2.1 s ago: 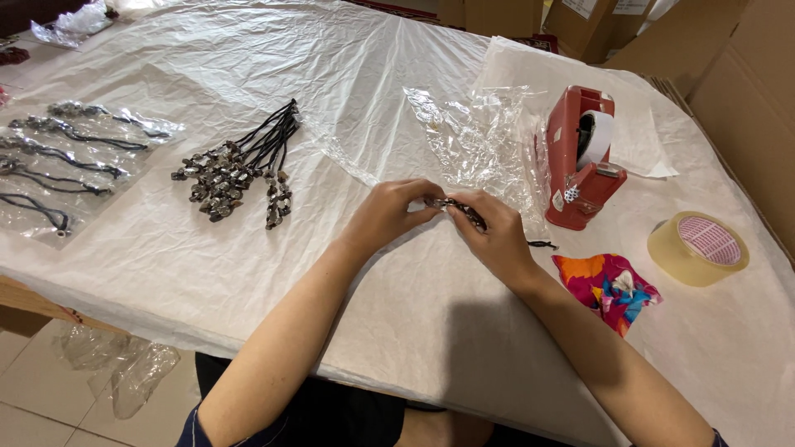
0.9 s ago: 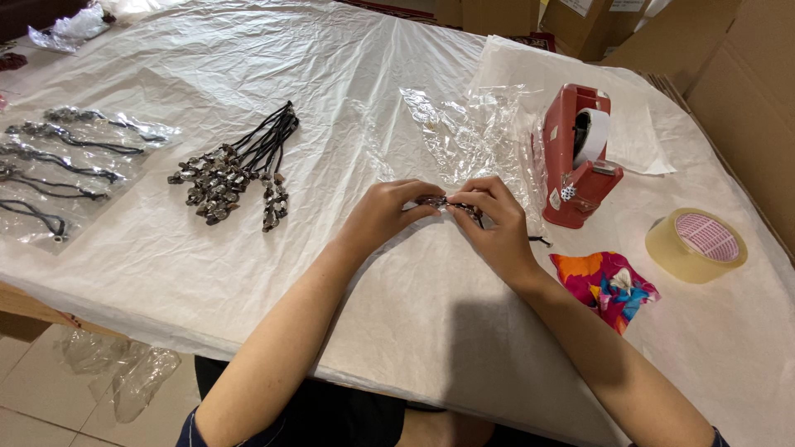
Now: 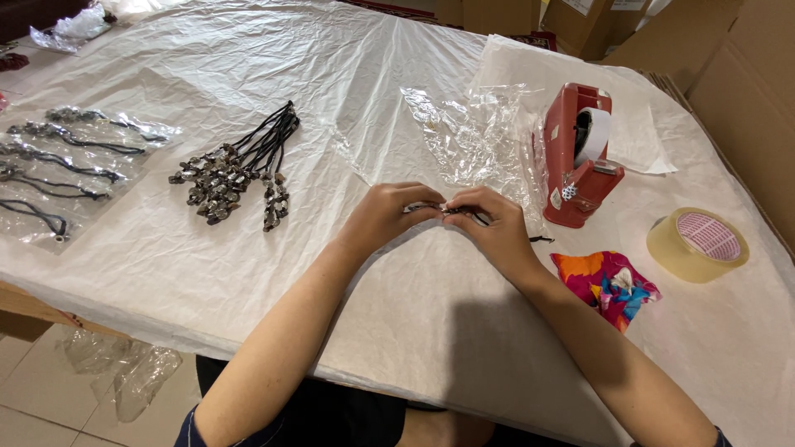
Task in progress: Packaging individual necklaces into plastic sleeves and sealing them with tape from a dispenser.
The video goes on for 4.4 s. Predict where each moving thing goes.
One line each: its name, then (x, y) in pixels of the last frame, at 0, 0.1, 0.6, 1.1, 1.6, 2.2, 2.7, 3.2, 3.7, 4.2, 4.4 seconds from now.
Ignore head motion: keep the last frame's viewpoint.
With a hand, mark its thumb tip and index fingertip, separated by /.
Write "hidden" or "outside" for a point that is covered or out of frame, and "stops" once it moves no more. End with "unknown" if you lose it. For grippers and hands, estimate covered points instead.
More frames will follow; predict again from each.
black cord necklace with metallic beads: (473, 215) (473, 215) (471, 213) (465, 215) (464, 219) (446, 225) (451, 233) (462, 222) stops
long clear plastic sleeve: (360, 170) (358, 170) (355, 175) (364, 186) (363, 172) (374, 160) (379, 166) (374, 165) (377, 169) stops
left hand: (441, 214)/(442, 205) (440, 213)/(441, 207) (442, 216)/(441, 199) (438, 214)/(449, 181) (417, 225)/(425, 188) (412, 215)/(409, 178) (419, 215)/(432, 194) (427, 221)/(433, 195) (436, 217)/(437, 205) stops
right hand: (442, 217)/(447, 205) (441, 217)/(447, 203) (447, 208)/(450, 197) (440, 211)/(443, 205) (441, 215)/(441, 212) (434, 233)/(430, 229) (433, 229)/(433, 227) (440, 213)/(444, 213) stops

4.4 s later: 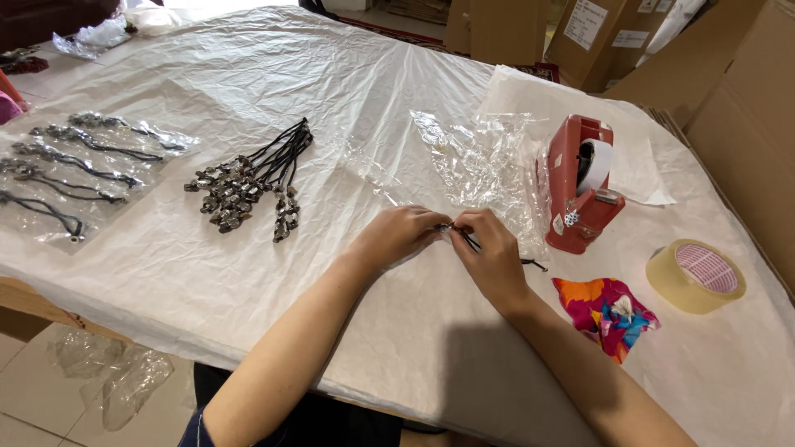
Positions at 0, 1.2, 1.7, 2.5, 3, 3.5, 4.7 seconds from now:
black cord necklace with metallic beads: (468, 238) (447, 244) (443, 242) (454, 236) (468, 184) (487, 125) (438, 147)
long clear plastic sleeve: (386, 190) (383, 181) (383, 183) (386, 179) (409, 215) (423, 179) (419, 274)
left hand: (442, 237)/(445, 225) (423, 257)/(426, 206) (401, 212)/(421, 201) (421, 228)/(429, 211) (438, 204)/(440, 189) (403, 163)/(412, 152) (418, 172)/(430, 160)
right hand: (449, 229)/(456, 228) (451, 262)/(441, 243) (448, 263)/(441, 248) (436, 250)/(451, 227) (464, 186)/(468, 168) (476, 135)/(477, 113) (426, 154)/(425, 133)

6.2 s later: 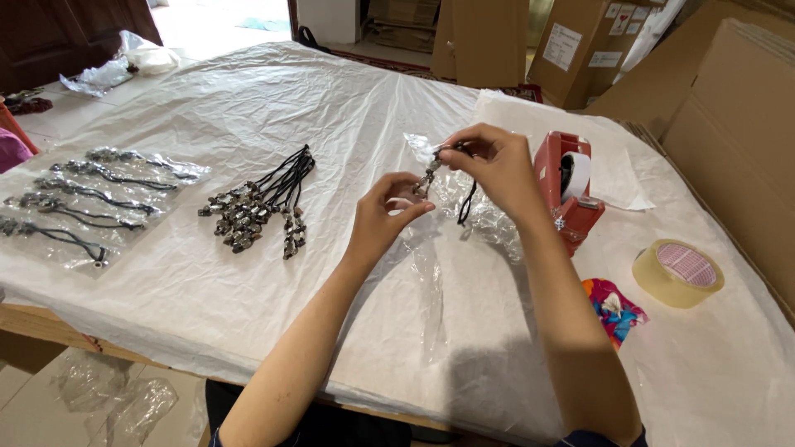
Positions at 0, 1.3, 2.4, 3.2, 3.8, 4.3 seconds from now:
black cord necklace with metallic beads: (442, 159) (450, 162) (452, 174) (444, 185) (443, 179) (440, 192)
long clear plastic sleeve: (427, 273) (390, 272) (404, 291) (410, 307) (410, 297) (426, 308)
left hand: (434, 207)/(417, 179) (414, 185)/(413, 171) (431, 215)/(429, 187) (441, 209)/(434, 193) (440, 202)/(433, 188) (441, 202)/(439, 195)
right hand: (439, 157)/(446, 142) (458, 160)/(448, 145) (458, 171)/(449, 159) (448, 184)/(442, 167) (458, 167)/(453, 157) (446, 176)/(437, 168)

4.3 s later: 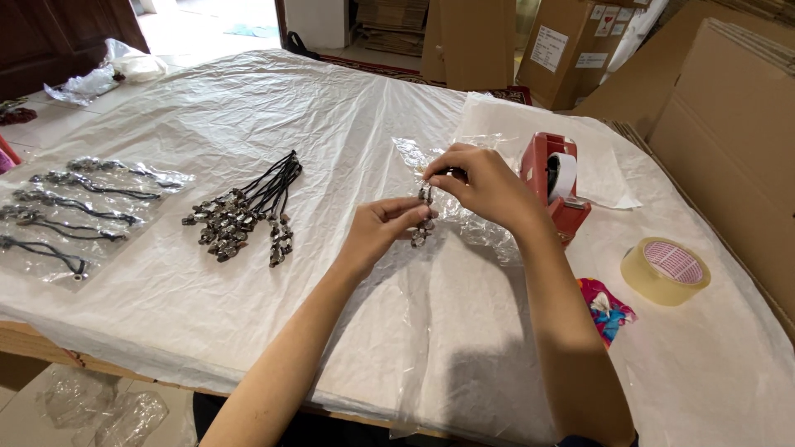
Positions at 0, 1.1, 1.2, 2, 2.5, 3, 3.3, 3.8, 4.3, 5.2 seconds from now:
black cord necklace with metallic beads: (426, 199) (417, 214) (412, 213) (411, 204) (411, 203) (408, 208) (406, 208) (408, 212) (416, 213) (417, 205)
long clear plastic sleeve: (415, 317) (399, 302) (391, 304) (403, 298) (394, 295) (386, 293) (388, 294) (387, 296) (377, 301) (391, 305)
left hand: (427, 209)/(426, 201) (423, 204)/(420, 194) (419, 199)/(418, 191) (417, 207)/(407, 183) (414, 203)/(408, 184) (412, 201)/(407, 183) (410, 200)/(404, 184) (417, 202)/(412, 186) stops
right hand: (431, 182)/(423, 175) (422, 201)/(418, 191) (422, 199)/(420, 190) (408, 193)/(405, 187) (418, 169)/(423, 162) (411, 197)/(410, 182) (412, 197)/(413, 184) (406, 195)/(409, 185) (411, 185)/(408, 183) (431, 184)/(424, 175)

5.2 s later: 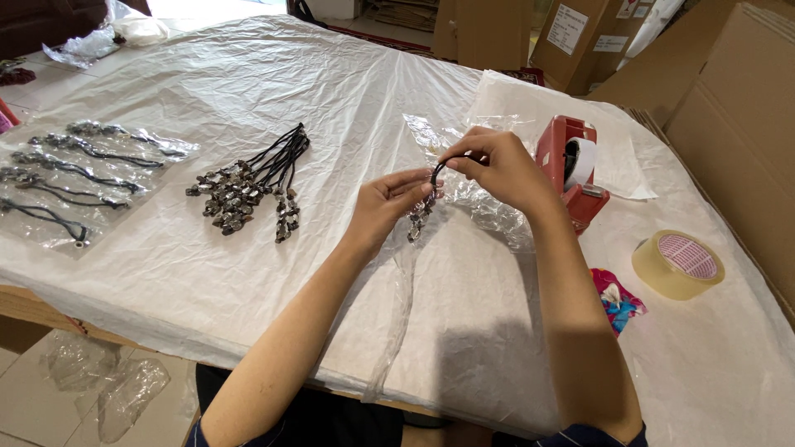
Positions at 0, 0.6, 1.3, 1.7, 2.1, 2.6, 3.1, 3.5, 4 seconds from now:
black cord necklace with metallic beads: (432, 186) (410, 160) (470, 76) (469, 105) (454, 100) (444, 92) (424, 79) (419, 83) (430, 90)
long clear plastic sleeve: (400, 288) (414, 254) (453, 190) (453, 207) (442, 201) (436, 194) (421, 180) (422, 166) (423, 186)
left hand: (434, 186)/(431, 169) (427, 155)/(416, 138) (494, 66)/(476, 34) (494, 95)/(483, 69) (491, 80)/(476, 51) (479, 63)/(460, 33) (446, 47)/(424, 24) (440, 43)/(422, 25) (460, 61)/(445, 38)
right hand: (448, 164)/(442, 155) (462, 120)/(468, 91) (476, 109)/(470, 97) (468, 123)/(478, 102) (448, 131)/(451, 115) (437, 137)/(425, 126) (411, 158)/(421, 100) (417, 139)/(414, 109) (436, 122)/(427, 101)

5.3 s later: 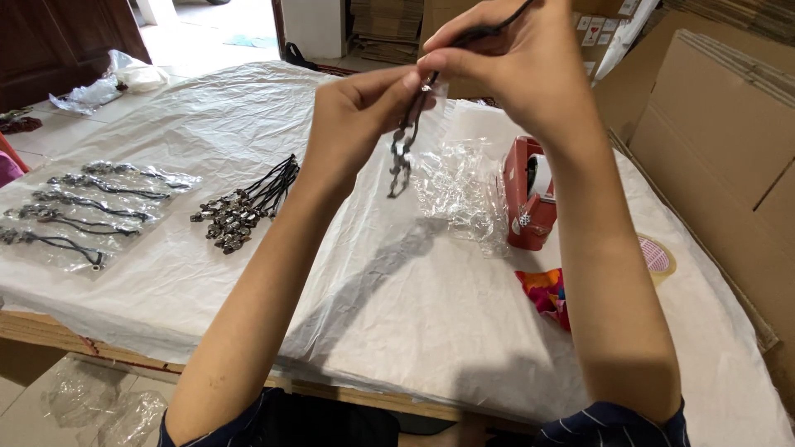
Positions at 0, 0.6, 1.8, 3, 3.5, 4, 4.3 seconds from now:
black cord necklace with metallic beads: (420, 102) (401, 122) (339, 108) (381, 135) (385, 129) (368, 120) (368, 125)
long clear plastic sleeve: (397, 199) (385, 214) (361, 185) (376, 212) (379, 199) (371, 186) (376, 185)
left hand: (420, 83)/(429, 70) (413, 84)/(424, 77) (338, 44)/(330, 34) (403, 90)/(398, 81) (406, 72)/(400, 57) (382, 40)/(373, 27) (380, 45)/(370, 35)
right hand: (420, 62)/(432, 46) (420, 54)/(441, 49) (359, 219)/(359, 208) (425, 32)/(438, 4) (386, 31)/(396, 23) (390, 128)/(394, 91) (378, 172)/(383, 174)

